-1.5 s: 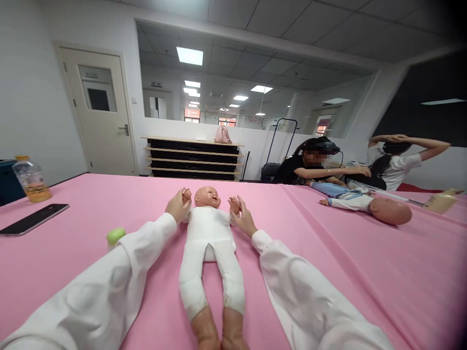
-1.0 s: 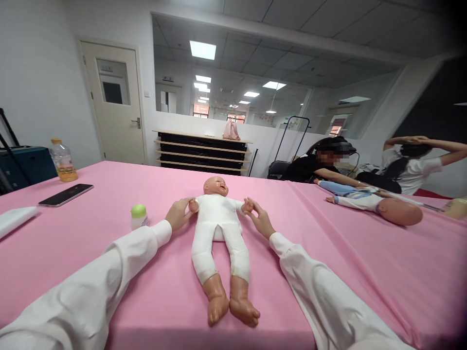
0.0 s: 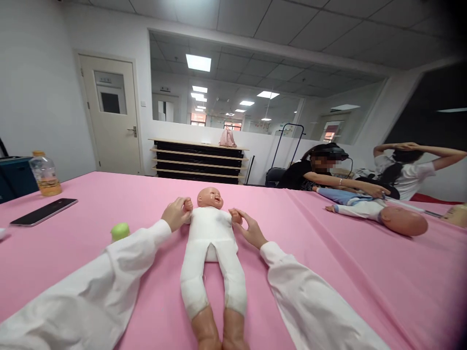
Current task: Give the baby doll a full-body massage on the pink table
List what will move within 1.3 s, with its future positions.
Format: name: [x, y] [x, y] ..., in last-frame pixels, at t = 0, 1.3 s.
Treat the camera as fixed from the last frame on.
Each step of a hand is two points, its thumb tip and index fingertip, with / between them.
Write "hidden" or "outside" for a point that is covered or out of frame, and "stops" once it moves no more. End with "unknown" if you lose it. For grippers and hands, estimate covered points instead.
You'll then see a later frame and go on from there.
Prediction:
left hand: [188, 210]/[189, 202] [175, 213]/[161, 213]

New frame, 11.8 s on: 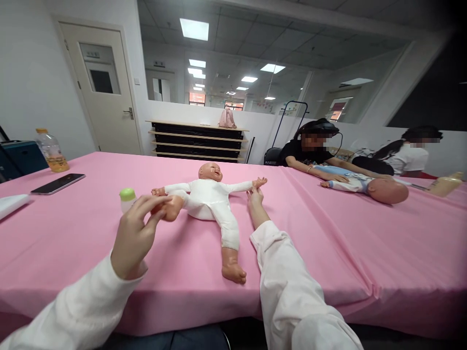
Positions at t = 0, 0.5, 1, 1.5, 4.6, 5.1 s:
left hand: [161, 208]/[170, 200] [221, 197]/[229, 199] [163, 251]/[177, 254] [218, 202]/[225, 206] [198, 204]/[199, 196] [197, 203]/[199, 196]
right hand: [253, 183]/[253, 178] [218, 181]/[217, 179] [253, 188]/[255, 183] [208, 183]/[208, 179] unknown

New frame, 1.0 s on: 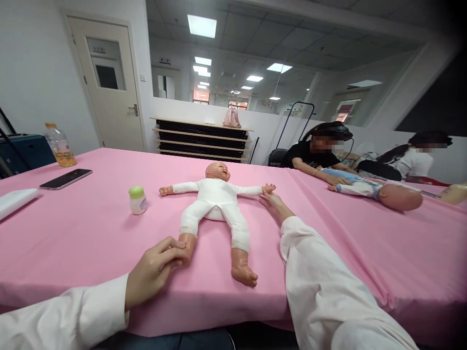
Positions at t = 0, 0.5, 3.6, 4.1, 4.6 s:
left hand: [176, 252]/[190, 256] [229, 204]/[237, 208] [207, 204]/[207, 196] stops
right hand: [262, 190]/[263, 185] [217, 183]/[217, 180] unknown

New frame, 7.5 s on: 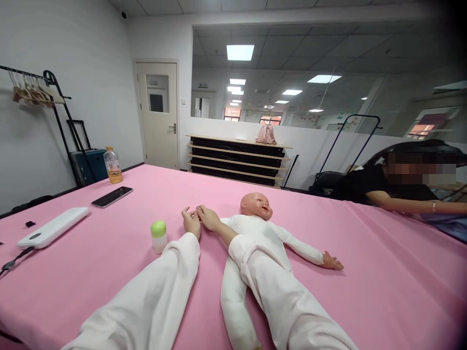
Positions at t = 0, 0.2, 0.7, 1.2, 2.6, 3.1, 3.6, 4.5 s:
left hand: [196, 211]/[190, 207] [202, 210]/[202, 207] [201, 210]/[202, 205] [194, 211]/[198, 211] unknown

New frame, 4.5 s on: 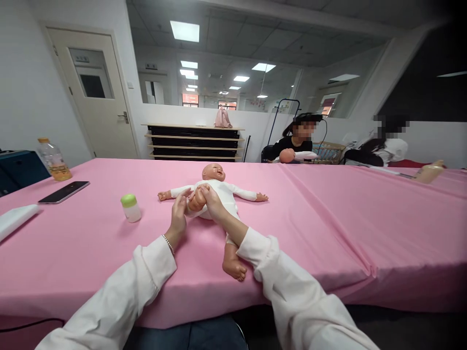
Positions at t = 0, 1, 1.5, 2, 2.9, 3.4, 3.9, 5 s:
left hand: [184, 196]/[191, 190] [204, 218]/[199, 198] [196, 210]/[198, 199] [204, 235]/[209, 222] [250, 247]/[251, 220] [236, 217]/[242, 213] [240, 222]/[244, 222] [255, 260]/[251, 264]
right hand: [201, 187]/[200, 195] [201, 198]/[193, 201] [197, 200]/[194, 206] unknown

